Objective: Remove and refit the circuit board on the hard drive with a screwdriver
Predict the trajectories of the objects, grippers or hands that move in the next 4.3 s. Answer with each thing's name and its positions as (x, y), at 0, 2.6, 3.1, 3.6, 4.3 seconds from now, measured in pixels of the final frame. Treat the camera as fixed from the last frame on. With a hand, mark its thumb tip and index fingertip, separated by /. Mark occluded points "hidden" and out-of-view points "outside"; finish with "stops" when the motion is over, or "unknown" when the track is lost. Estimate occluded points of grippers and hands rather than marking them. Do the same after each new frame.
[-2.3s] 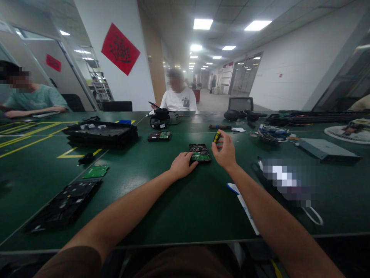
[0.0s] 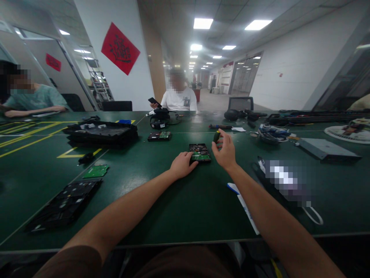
yellow and black screwdriver: (216, 137) (223, 137) (225, 140) (222, 160) (222, 165)
right hand: (214, 142)/(219, 129) (218, 140)/(227, 128) (220, 142)/(225, 130) (215, 151)/(215, 151) (210, 153)/(211, 153)

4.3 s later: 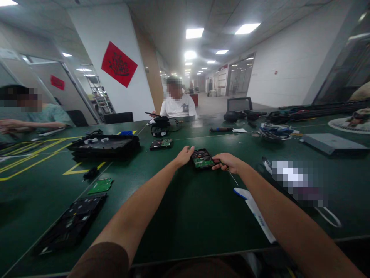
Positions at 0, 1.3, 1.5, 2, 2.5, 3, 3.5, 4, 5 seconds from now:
yellow and black screwdriver: (227, 169) (216, 170) (216, 170) hidden hidden hidden (238, 170) stops
black hard drive with silver markings: (202, 159) (195, 176) (196, 176) (196, 175) (195, 178) (191, 182) (191, 181) (195, 186) hidden
black hard drive: (72, 222) (82, 222) (83, 222) (96, 205) (144, 177) (182, 161) (201, 159) stops
plain green circuit board: (101, 186) (102, 186) (103, 186) (113, 179) (157, 163) (194, 152) (216, 153) stops
green circuit board with chips: (204, 164) (204, 178) (204, 179) (203, 178) (203, 180) (200, 184) (200, 184) (202, 187) hidden
right hand: (213, 158)/(214, 158) (205, 166)/(205, 167) (205, 166)/(205, 167) (205, 166)/(205, 167) (203, 167)/(203, 167) (200, 170)/(200, 170) (221, 155)/(225, 158) stops

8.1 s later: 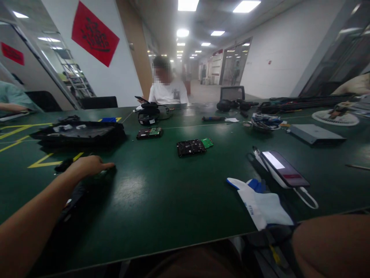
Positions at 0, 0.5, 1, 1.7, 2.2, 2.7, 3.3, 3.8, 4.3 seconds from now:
left hand: (119, 162)/(99, 170) (127, 165)/(131, 178) (114, 162)/(98, 169) (200, 152)/(191, 140) (191, 153)/(188, 142) (188, 157)/(185, 144) (194, 158)/(189, 146) stops

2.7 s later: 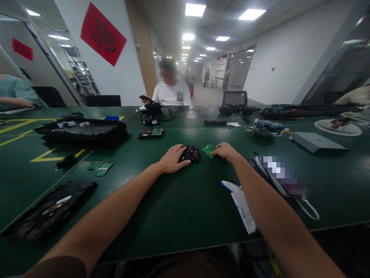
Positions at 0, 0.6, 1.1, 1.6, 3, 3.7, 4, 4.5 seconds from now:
yellow and black screwdriver: hidden (231, 162) (230, 160) (230, 160) (227, 155) (220, 161) (215, 160) (214, 160)
plain green circuit board: (209, 151) (211, 153) (213, 149) (211, 147) (214, 144) (198, 152) (194, 155) (195, 153)
left hand: (189, 160)/(187, 147) (195, 161)/(190, 149) (195, 161)/(190, 149) (194, 161)/(189, 149) (194, 161)/(192, 146) (193, 164)/(189, 148) (193, 163)/(189, 149) (193, 163)/(194, 155)
right hand: (210, 154)/(215, 152) (215, 149)/(217, 152) (216, 143)/(218, 146) (213, 145)/(212, 145) (221, 142)/(220, 140) (205, 150)/(202, 145) (200, 155)/(199, 147) (200, 152)/(200, 146)

